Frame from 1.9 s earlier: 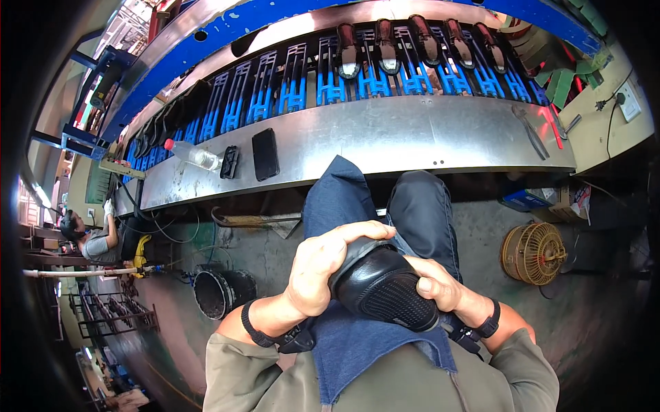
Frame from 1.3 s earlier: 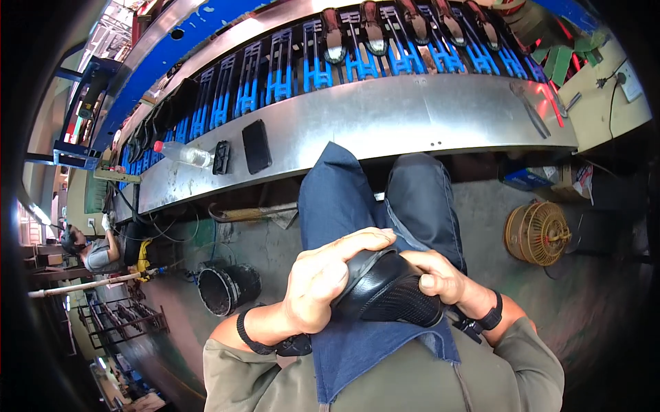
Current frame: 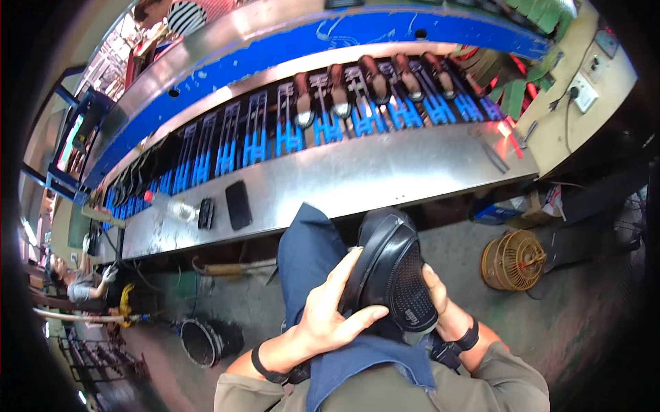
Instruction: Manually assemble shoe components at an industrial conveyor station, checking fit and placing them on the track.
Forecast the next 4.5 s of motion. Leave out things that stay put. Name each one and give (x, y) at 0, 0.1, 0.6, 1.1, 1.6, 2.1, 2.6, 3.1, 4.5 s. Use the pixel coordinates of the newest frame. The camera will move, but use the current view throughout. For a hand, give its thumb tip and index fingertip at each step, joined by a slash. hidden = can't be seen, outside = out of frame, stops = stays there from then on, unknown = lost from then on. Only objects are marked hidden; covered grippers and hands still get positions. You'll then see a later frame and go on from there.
black shoe upper on green last: (404, 283) (405, 281) (399, 286) (406, 289) (325, 260) (295, 306) (307, 313) (308, 317) (353, 278)
black rubber sole: (366, 263) (369, 256) (362, 261) (379, 255) (342, 223) (302, 266) (300, 257) (292, 259) (351, 254)
left hand: (385, 312)/(359, 245) (383, 310)/(362, 241) (374, 296)/(364, 229) (373, 292)/(376, 235) (329, 257)/(312, 217) (267, 287)/(296, 236) (295, 274)/(268, 224) (298, 279)/(276, 229) (325, 200)/(339, 204)
right hand: (422, 264)/(382, 265) (422, 261)/(382, 256) (417, 263)/(373, 261) (422, 266)/(381, 267) (342, 291)/(357, 250) (309, 301)/(286, 238) (328, 272)/(284, 238) (327, 282)/(300, 249) (353, 200)/(347, 213)

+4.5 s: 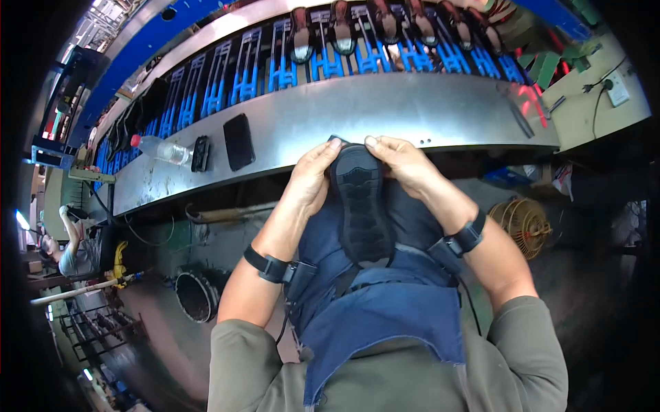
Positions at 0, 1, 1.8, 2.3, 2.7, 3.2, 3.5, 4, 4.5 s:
black shoe upper on green last: (363, 232) (354, 122) (317, 157) (347, 191) (351, 172) (335, 178) (355, 134) (243, 95) (223, 61)
black rubber sole: (362, 204) (361, 164) (350, 125) (346, 163) (350, 151) (344, 164) hidden hidden hidden
black shoe upper on green last: (301, 34) (301, 34) (301, 34) (301, 34) (301, 34) (301, 34) (301, 34) (353, 51) (395, 71)
left hand: (336, 140)/(351, 147) (351, 174)/(349, 153) (303, 167)/(297, 131) (355, 195)/(316, 149) (354, 176)/(331, 147) (274, 169)/(300, 160) (380, 192)/(355, 156) (227, 70)/(215, 72) (304, 96)/(307, 70)
right hand: (367, 142)/(359, 157) (368, 170)/(375, 144) (349, 147)/(352, 114) (355, 187)/(360, 135) (358, 168)/(360, 144) (425, 198)/(413, 170) (426, 113)/(404, 126) (269, 62)/(279, 51) (427, 141)/(430, 109)

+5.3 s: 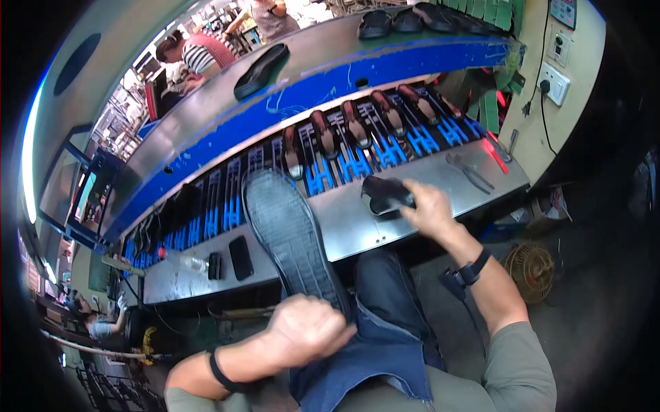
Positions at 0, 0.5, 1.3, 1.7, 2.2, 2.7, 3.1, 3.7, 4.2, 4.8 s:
black shoe upper on green last: (387, 195) (375, 324) (329, 355) (333, 353) (326, 353) (339, 354) (348, 336) (372, 318) (272, 324) (303, 331)
black rubber sole: (292, 242) (323, 313) (308, 322) (311, 330) (318, 339) (330, 341) (331, 318) (363, 297) (304, 293) (320, 284)
left hand: (347, 330)/(329, 326) (289, 276)/(282, 267) (254, 316)/(301, 303) (266, 327)/(305, 310) (267, 333)/(308, 315) (313, 362)/(303, 318) (335, 350)/(291, 297) (336, 327)/(328, 283) (248, 312)/(272, 290) (296, 314)/(268, 281)
right hand: (406, 208)/(407, 182) (387, 311)/(367, 303) (343, 343)/(324, 332) (353, 341)/(330, 332) (351, 343)/(333, 335) (359, 341)/(343, 336) (371, 323)/(350, 325) (387, 290)/(346, 292) (315, 331)/(315, 307) (309, 306)/(296, 286)

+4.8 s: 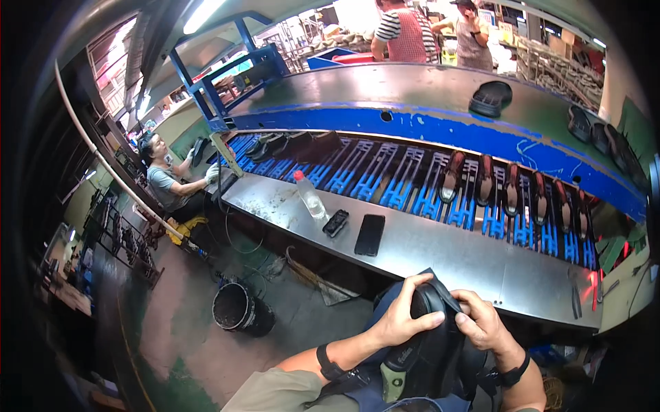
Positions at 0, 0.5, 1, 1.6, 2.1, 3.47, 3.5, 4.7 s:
black shoe upper on green last: (418, 335) (404, 342) (427, 348) (450, 311) (457, 290) (452, 332) (452, 330) (472, 244)
black rubber sole: (447, 304) (443, 318) (442, 332) (442, 352) (456, 302) (457, 320) (458, 318) hidden
left hand: (440, 319)/(426, 275) (415, 299)/(426, 283) (419, 300)/(433, 299) (422, 383)/(426, 383) (450, 307)/(448, 300) (446, 346)/(444, 295) (447, 342)/(446, 293) (460, 307)/(456, 279)
right hand: (456, 319)/(453, 295) (439, 384)/(444, 355) (454, 303)/(455, 288) (448, 387)/(450, 382) (457, 311)/(466, 300) (450, 339)/(474, 290) (449, 337)/(470, 292) (525, 258)/(502, 263)

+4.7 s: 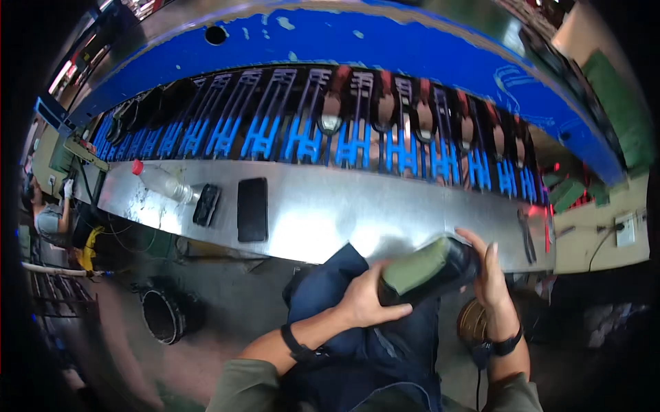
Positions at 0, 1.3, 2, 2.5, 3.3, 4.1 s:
black shoe upper on green last: (428, 270) hidden (270, 107) hidden hidden hidden
black shoe upper on green last: (333, 101) (457, 240) (428, 349) (436, 348) (397, 411) outside
black rubber sole: hidden (518, 134) (354, 344) (357, 399) outside outside
left hand: (406, 306)/(394, 261) (463, 256)/(455, 235) (320, 288)/(327, 272) (283, 338)/(347, 334) outside/(407, 384) outside/(408, 394)
right hand: (494, 242)/(456, 236) (469, 264)/(486, 239) (454, 336)/(424, 332) (464, 328)/(417, 342) (424, 405)/(390, 386) (424, 406)/(388, 387)

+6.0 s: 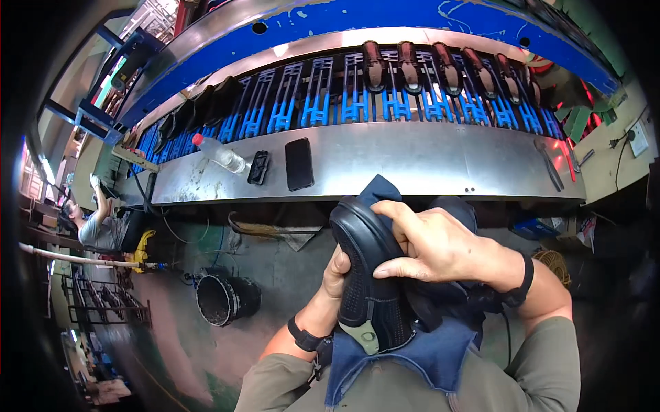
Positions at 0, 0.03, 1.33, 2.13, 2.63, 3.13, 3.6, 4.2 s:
black shoe upper on green last: (366, 283) (367, 283) (426, 232) (415, 215) (418, 192) (429, 250) (419, 232) (458, 241)
black rubber sole: (384, 237) (382, 237) (424, 292) (421, 236) (419, 188) (433, 257) (415, 132) hidden
left hand: (336, 250)/(382, 224) (341, 250)/(385, 225) (372, 230)/(376, 233) (409, 289)/(417, 277) (414, 216)/(410, 203) (426, 275)/(426, 224) (353, 205)/(375, 181) (439, 270)/(437, 223)
right hand: (386, 272)/(384, 216) (382, 271)/(377, 210) (412, 259)/(416, 196) (440, 283)/(442, 274) (421, 218)/(430, 200) (434, 270)/(416, 246) (465, 202)/(459, 156) (496, 204)/(478, 209)

